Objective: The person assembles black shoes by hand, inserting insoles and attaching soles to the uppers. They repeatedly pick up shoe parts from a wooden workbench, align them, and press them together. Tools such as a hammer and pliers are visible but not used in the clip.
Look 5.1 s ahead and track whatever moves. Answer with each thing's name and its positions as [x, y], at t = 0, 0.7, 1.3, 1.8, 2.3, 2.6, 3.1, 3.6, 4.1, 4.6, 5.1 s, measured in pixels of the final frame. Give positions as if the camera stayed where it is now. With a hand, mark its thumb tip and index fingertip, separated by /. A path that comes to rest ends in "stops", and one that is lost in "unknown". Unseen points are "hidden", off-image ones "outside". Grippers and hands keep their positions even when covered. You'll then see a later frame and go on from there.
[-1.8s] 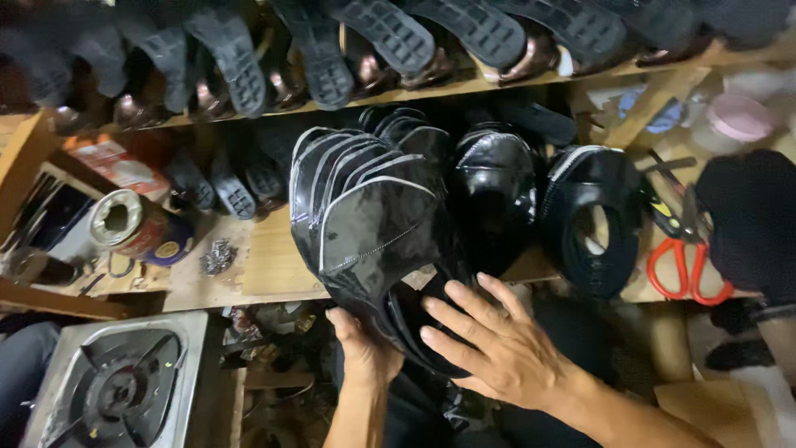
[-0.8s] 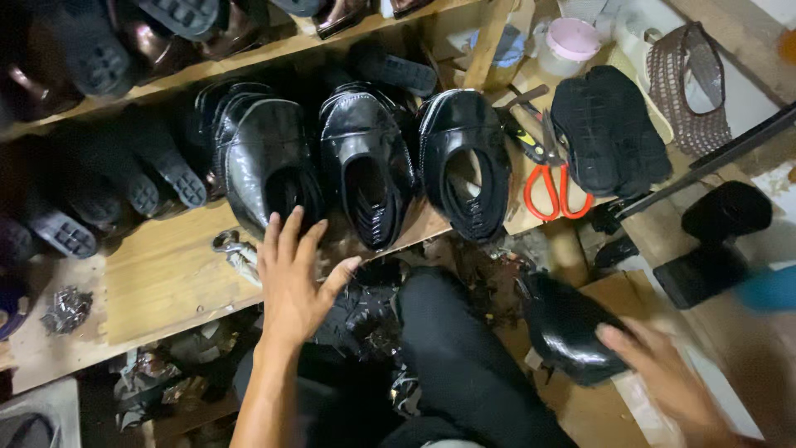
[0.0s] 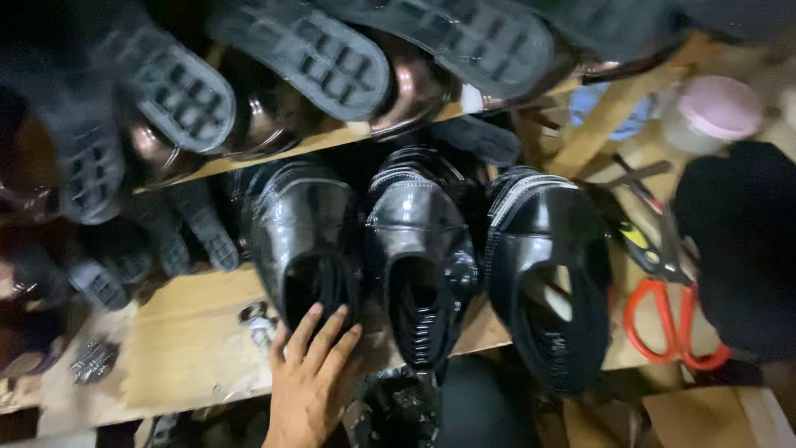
stack of glossy black shoe uppers: [305, 243] [305, 243] [276, 246] [228, 344] [189, 387] [188, 397] [183, 399] [194, 406] [211, 409] outside outside
left hand: [352, 368]/[354, 325] [280, 399]/[242, 351] [245, 426]/[241, 379] [197, 425]/[207, 353] outside/[161, 391] outside/[156, 400] outside/[161, 407] outside/[165, 414] outside/[192, 412] outside/[277, 401] [325, 398]/[302, 352]
right hand: [516, 353]/[537, 332] outside/[424, 435] [290, 357]/[278, 306] outside outside outside outside outside outside outside outside

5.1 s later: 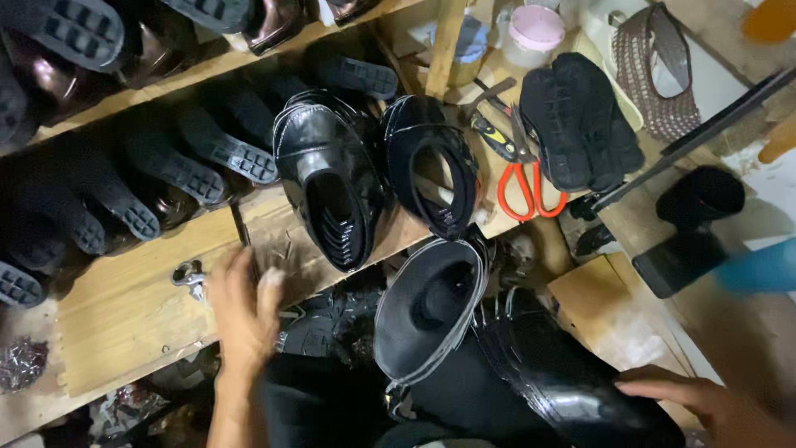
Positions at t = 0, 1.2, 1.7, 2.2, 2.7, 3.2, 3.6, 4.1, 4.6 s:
stack of glossy black shoe uppers: [566, 373] [503, 271] hidden hidden hidden hidden hidden hidden hidden
small bunch of black shoe uppers: [429, 311] [414, 315] [398, 322] [380, 310] [440, 193] [458, 166] [435, 164] hidden hidden
left hand: [278, 272]/[251, 246] [364, 366]/[371, 337] [351, 314]/[373, 287] [333, 287]/[359, 257] [327, 276]/[386, 244] [363, 240]/[391, 213] [343, 292]/[365, 271] [323, 306]/[335, 283] [298, 274]/[296, 250]
right hand: outside/[619, 381] [500, 287]/[511, 263] [511, 402]/[478, 376] [496, 378]/[452, 350] [463, 304]/[484, 275] [458, 289]/[460, 240] [447, 256]/[410, 205] [350, 290]/[322, 231] [357, 265]/[326, 215]

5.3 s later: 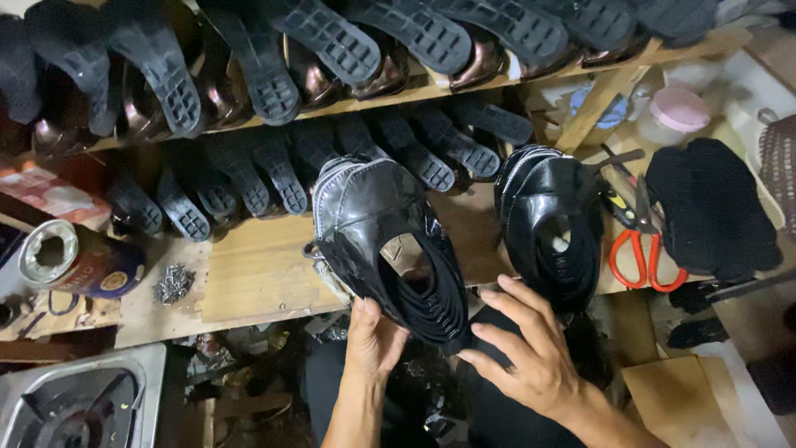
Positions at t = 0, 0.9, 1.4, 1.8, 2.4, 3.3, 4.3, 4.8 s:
stack of glossy black shoe uppers: [388, 249] [398, 258] [399, 260] [407, 261] [688, 367] [629, 398] hidden hidden
stack of glossy black shoe uppers: [551, 224] [551, 224] [551, 224] [551, 224] [551, 224] [551, 224] [463, 261] [421, 282]
left hand: [370, 303]/[385, 261] [383, 319]/[394, 274] [386, 327]/[401, 277] [394, 330]/[410, 286] [440, 304]/[438, 272] [423, 280]/[420, 269] [421, 311]/[448, 275] [393, 316]/[411, 299]
right hand: [463, 352]/[477, 323] [457, 364]/[465, 337] [454, 372]/[458, 335] [449, 379]/[446, 329] outside/[760, 439] [590, 410]/[601, 389] [480, 380]/[495, 312] [451, 388]/[440, 338]

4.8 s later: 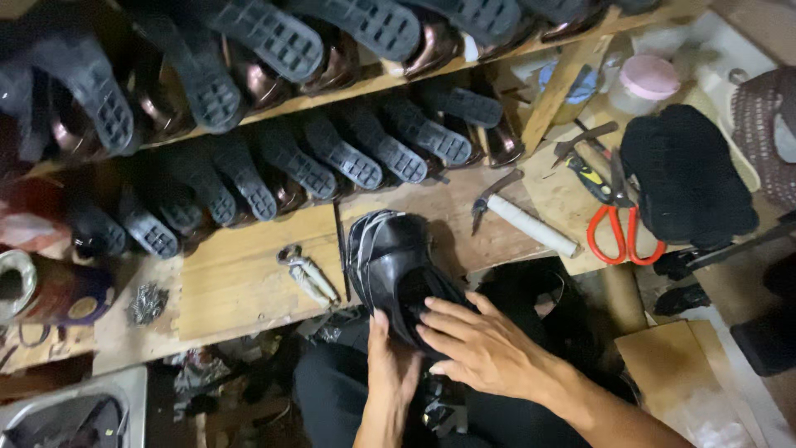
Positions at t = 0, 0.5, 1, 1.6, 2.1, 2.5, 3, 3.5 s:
stack of glossy black shoe uppers: [400, 274] [383, 265] [385, 263] [384, 260] [390, 261] [393, 265] [435, 280] [664, 367]
left hand: [375, 311]/[394, 292] [327, 290]/[375, 266] [324, 287]/[367, 252] [320, 287]/[367, 257] [331, 291]/[374, 262] [332, 293]/[377, 265] [376, 302]/[419, 274] [377, 257]/[368, 249]
right hand: [437, 378]/[423, 329] [438, 375]/[444, 359] [431, 376]/[437, 365] [426, 378]/[429, 350] [423, 379]/[425, 342] [423, 386]/[421, 334] [467, 412]/[452, 350] outside/[707, 391]

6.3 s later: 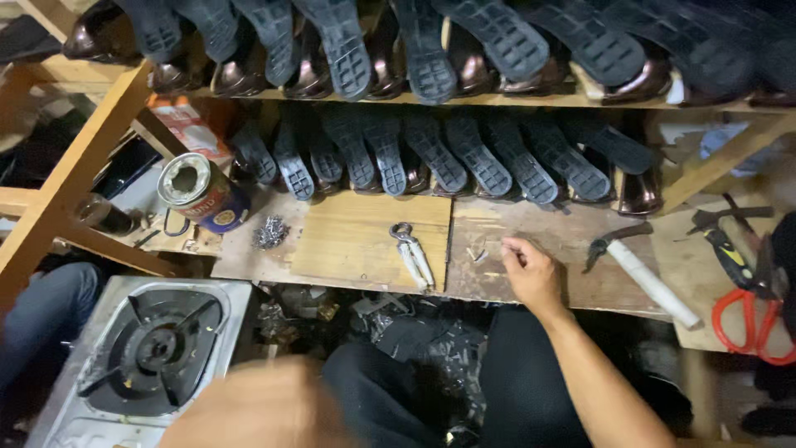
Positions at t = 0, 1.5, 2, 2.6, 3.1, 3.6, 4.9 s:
black rubber sole: [618, 149] [618, 149] [612, 141] [603, 140] [438, 246] [366, 242] [366, 235]
black rubber sole: [572, 164] [571, 165] [607, 148] [596, 148] [425, 254] [358, 248] [357, 250]
bunch of black rubber soles: [479, 159] [479, 159] [479, 159] [479, 159] [479, 159] [479, 159] [514, 148]
left hand: [327, 399]/[306, 336] [423, 272]/[427, 248] [424, 270]/[426, 246] [428, 265]/[427, 243] [430, 252]/[426, 237] [359, 232]/[334, 216] [366, 242]/[343, 223]
right hand: [502, 244]/[504, 233] [579, 201]/[585, 173] [619, 160]/[626, 126] [631, 167]/[644, 147] [462, 313]/[466, 274] [489, 217]/[493, 188] [515, 188]/[515, 157]

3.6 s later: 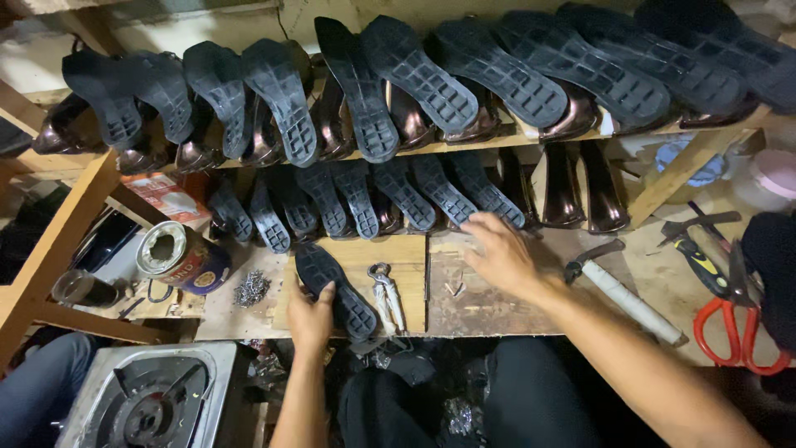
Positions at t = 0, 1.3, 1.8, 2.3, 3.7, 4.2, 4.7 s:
black rubber sole: [335, 290] [327, 286] [317, 277] [290, 253] stops
black rubber sole: [335, 292] [319, 280] [309, 272] hidden hidden hidden hidden
bunch of black rubber soles: [444, 193] [469, 182] [478, 193] [379, 292] [318, 231] stops
black rubber sole: [357, 199] [357, 199] [357, 199] [357, 199] [357, 199] [344, 179] [309, 179]
black rubber sole: [325, 200] [325, 200] [325, 200] [325, 200] [319, 187] [342, 176] [305, 178]
left hand: [332, 277]/[307, 264] [339, 287]/[316, 270] [369, 339]/[356, 292] [383, 306]/[363, 281] [349, 202]/[328, 185] [385, 195]/[355, 167] [308, 162]/[299, 140]
right hand: [455, 250]/[456, 222] [479, 218]/[475, 189] [489, 219]/[494, 181] [408, 365]/[401, 310] [473, 278]/[471, 268] stops

